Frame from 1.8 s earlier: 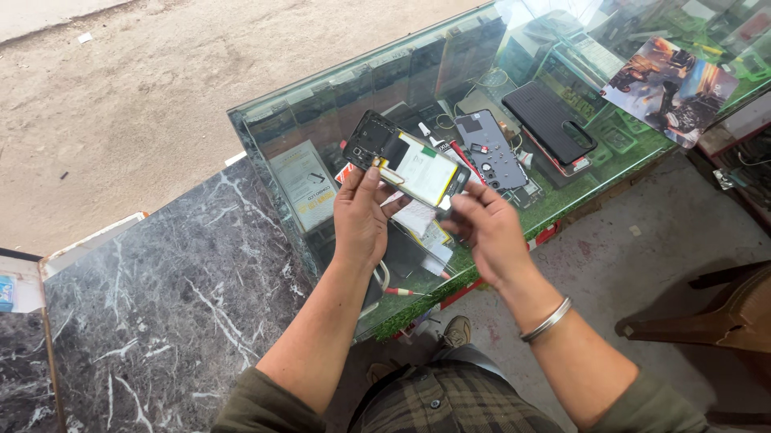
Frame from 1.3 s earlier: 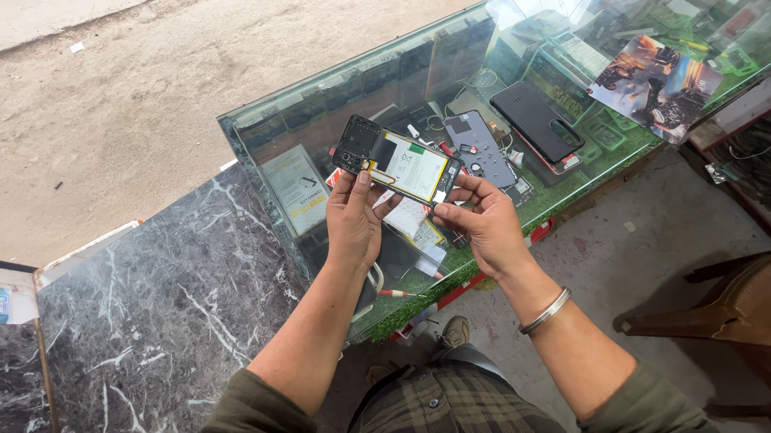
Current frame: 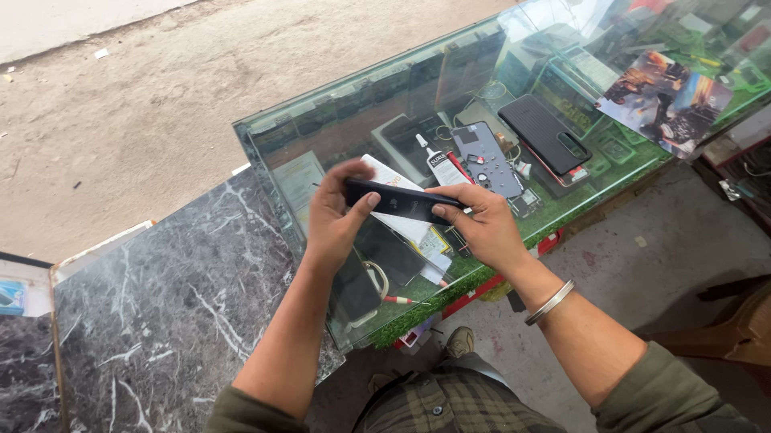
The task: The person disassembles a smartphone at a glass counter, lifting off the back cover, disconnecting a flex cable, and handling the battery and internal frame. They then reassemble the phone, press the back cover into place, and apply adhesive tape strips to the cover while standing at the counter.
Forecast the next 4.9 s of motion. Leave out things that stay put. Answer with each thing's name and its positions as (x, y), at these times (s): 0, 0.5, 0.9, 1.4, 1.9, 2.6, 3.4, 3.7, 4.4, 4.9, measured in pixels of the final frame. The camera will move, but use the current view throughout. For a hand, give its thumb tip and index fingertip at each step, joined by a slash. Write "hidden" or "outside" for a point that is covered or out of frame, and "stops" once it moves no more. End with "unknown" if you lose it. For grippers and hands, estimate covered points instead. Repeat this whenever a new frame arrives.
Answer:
black smartphone without back cover: (404, 202) (402, 206) (384, 206) (378, 206) (405, 208) (409, 209) (395, 186) (402, 187) stops
left hand: (381, 190)/(369, 159) (380, 192)/(375, 169) (372, 188)/(357, 158) (375, 183)/(358, 152) (375, 188)/(368, 173) (374, 192)/(366, 179) (381, 182)/(380, 164) (395, 190)/(393, 180) (413, 192)/(408, 179) (413, 194)/(409, 180)
right hand: (432, 207)/(424, 189) (415, 216)/(416, 186) (370, 188)/(357, 179) (356, 188)/(346, 177) (392, 156)/(383, 153) (436, 198)/(425, 192) (397, 195)/(392, 175) (452, 155)/(440, 137) (422, 186)/(408, 172) (427, 184)/(413, 172)

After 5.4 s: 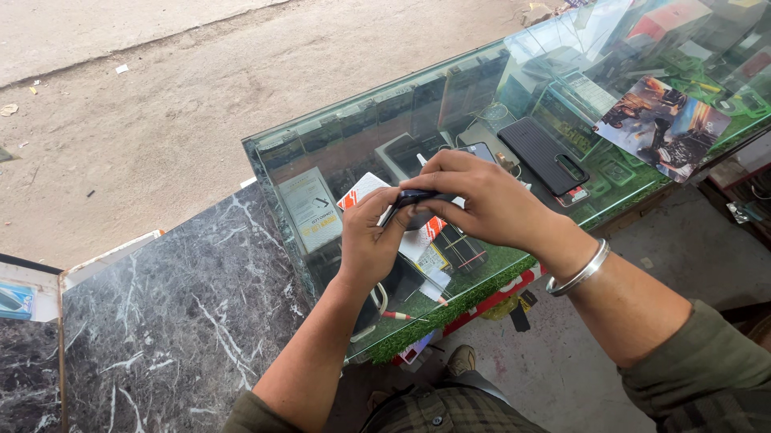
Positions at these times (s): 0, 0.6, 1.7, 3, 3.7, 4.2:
black smartphone without back cover: (410, 202) (432, 213) (429, 229) (400, 240) (402, 242) (411, 203)
left hand: (414, 207)/(412, 193) (420, 225)/(421, 210) (426, 249)/(410, 190) (396, 246)/(393, 232) (402, 252)/(404, 233) (362, 240)/(367, 233)
right hand: (424, 210)/(404, 183) (449, 211)/(444, 192) (463, 216)/(456, 200) (435, 240)/(426, 220) (430, 243)/(419, 224) (434, 247)/(429, 216)

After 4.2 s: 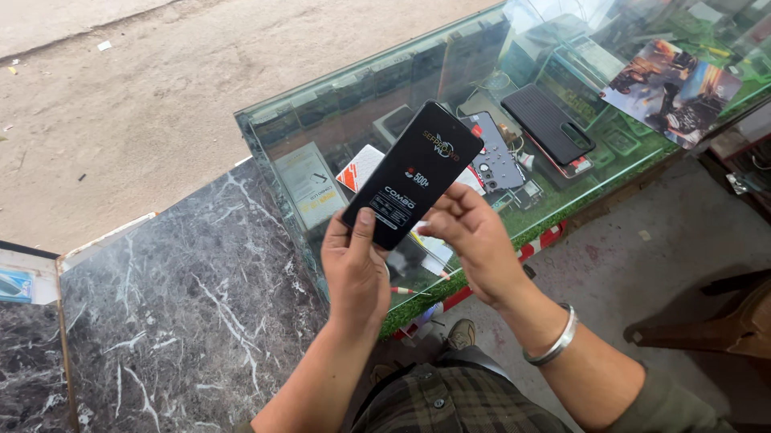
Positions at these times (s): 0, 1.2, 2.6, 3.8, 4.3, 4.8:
black smartphone without back cover: (412, 176) (368, 263) hidden (420, 250) (386, 227) (368, 217)
left hand: (363, 214)/(368, 207) (374, 283)/(359, 257) unknown
right hand: (437, 220)/(431, 188) (470, 309)/(458, 280) (390, 286)/(384, 275) (394, 290)/(397, 283) (414, 292)/(415, 290) (482, 267)/(480, 258)

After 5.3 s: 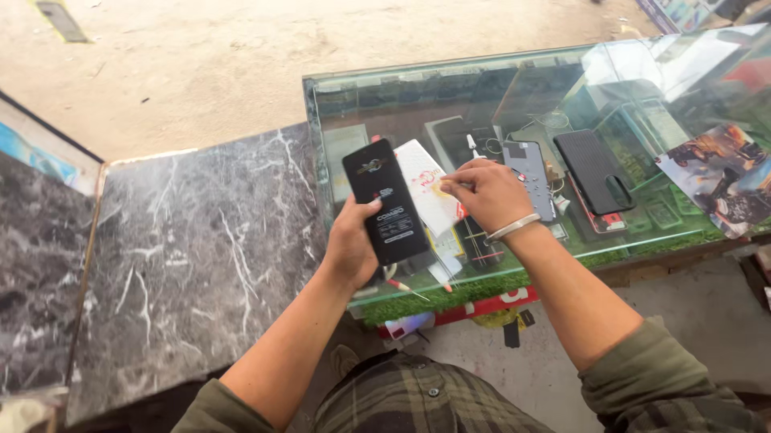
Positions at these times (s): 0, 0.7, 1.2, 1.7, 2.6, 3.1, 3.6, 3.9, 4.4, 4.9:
black smartphone without back cover: (385, 202) (417, 186) (423, 203) (434, 201) (395, 182) (441, 209) (365, 207) (379, 199) (415, 201) (415, 210)
yellow rubber band: (443, 188) (441, 177) (458, 151) (458, 171) (405, 174) (427, 201) (353, 213) (366, 205) (400, 203) (399, 211)
yellow rubber band: hidden hidden hidden hidden hidden hidden (429, 208) (431, 211) (437, 171) (450, 140)
left hand: (378, 204)/(385, 177) (416, 183)/(415, 162) (417, 196)/(428, 178) (428, 199)/(420, 192) (387, 179)/(378, 164) (416, 213)/(403, 183) (359, 192)/(364, 186) (371, 185)/(376, 179) (411, 188)/(413, 177) (408, 192)/(413, 179)
right hand: (439, 185)/(441, 179) (447, 179)/(445, 182) (511, 153)/(494, 132) (451, 212)/(443, 136) (433, 218)/(431, 199) (453, 184)/(444, 184) (436, 200)/(433, 195) (436, 224)/(435, 219) (437, 172)/(431, 178) (495, 142)/(476, 116)

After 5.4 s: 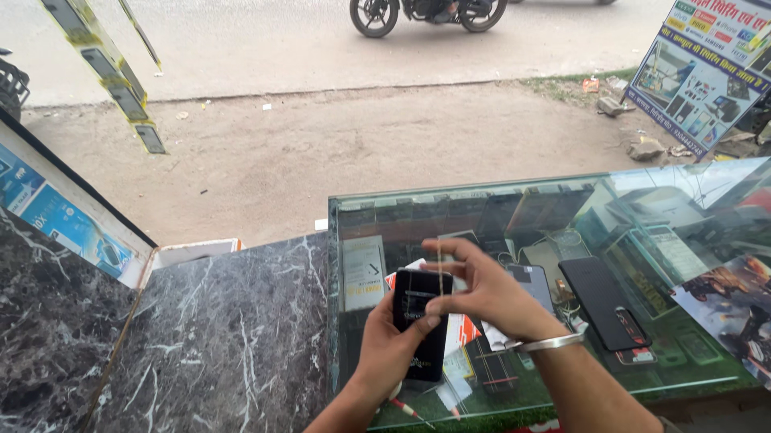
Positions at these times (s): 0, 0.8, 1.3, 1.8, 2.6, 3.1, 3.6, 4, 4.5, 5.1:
black smartphone without back cover: (420, 322) (342, 246) (391, 292) (408, 318) (399, 301) (427, 306) (384, 310) (387, 305) (400, 325) (406, 357)
yellow rubber band: (405, 315) (335, 257) hidden hidden (384, 306) (426, 292) (396, 310) (402, 304) (412, 327) (417, 367)
yellow rubber band: (440, 271) (347, 242) hidden hidden (412, 296) (429, 323) (370, 311) (373, 306) (382, 323) (394, 346)
yellow rubber band: hidden (438, 320) (438, 320) (438, 320) (438, 320) (438, 320) (438, 320) (444, 325) (440, 299) (437, 291)
left hand: (435, 315)/(427, 294) (324, 231)/(328, 227) (397, 294)/(383, 274) (424, 318)/(413, 311) (406, 297)/(399, 283) (350, 290)/(408, 295) (354, 300)/(397, 277) (357, 294)/(399, 271) (372, 305)/(420, 296) (394, 329)/(423, 311)
right hand: (433, 309)/(426, 249) (500, 339)/(495, 368) (503, 282)/(434, 285) (443, 298)/(426, 287) (440, 309)/(442, 286) (460, 300)/(445, 278) (437, 281)/(432, 269) (446, 326)/(448, 323) (451, 301)/(445, 308) (491, 264)/(454, 260)

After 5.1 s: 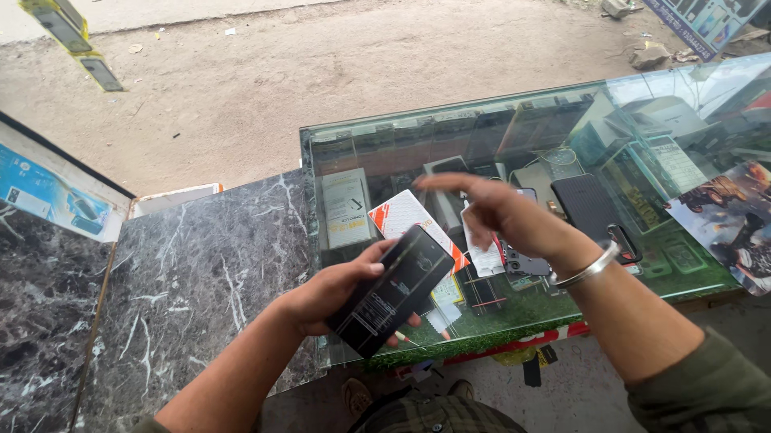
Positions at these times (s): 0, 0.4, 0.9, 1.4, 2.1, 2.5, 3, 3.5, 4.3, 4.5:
black smartphone without back cover: (392, 291) (373, 277) (412, 282) (416, 293) (410, 292) (400, 283) (402, 280) (407, 271) (390, 284) (368, 308)
yellow rubber band: (404, 300) (387, 280) hidden hidden (418, 302) (413, 288) (417, 283) (421, 270) (403, 276) (382, 300)
yellow rubber band: (379, 281) (352, 273) hidden hidden (403, 285) (383, 278) (384, 277) (389, 273) (375, 292) (352, 316)
yellow rubber band: (418, 223) (442, 237) (427, 269) (431, 276) (441, 256) (421, 234) (420, 228) (407, 220) (370, 244) (343, 268)
left hand: (377, 265)/(408, 245) (344, 261)/(392, 236) (395, 302)/(414, 270) (407, 302)/(421, 278) (400, 284)/(417, 270) (374, 257)/(415, 243) (375, 259)/(412, 238) (372, 259)/(423, 243) (349, 286)/(391, 252) (325, 312)/(370, 273)
right hand: (478, 189)/(436, 188) (582, 233)/(558, 252) (446, 277)/(416, 266) (418, 241)/(423, 274) (449, 222)/(446, 239) (454, 261)/(463, 255) (465, 247)/(471, 237) (468, 290)/(464, 276) (447, 337)/(449, 321) (442, 356)/(436, 344)

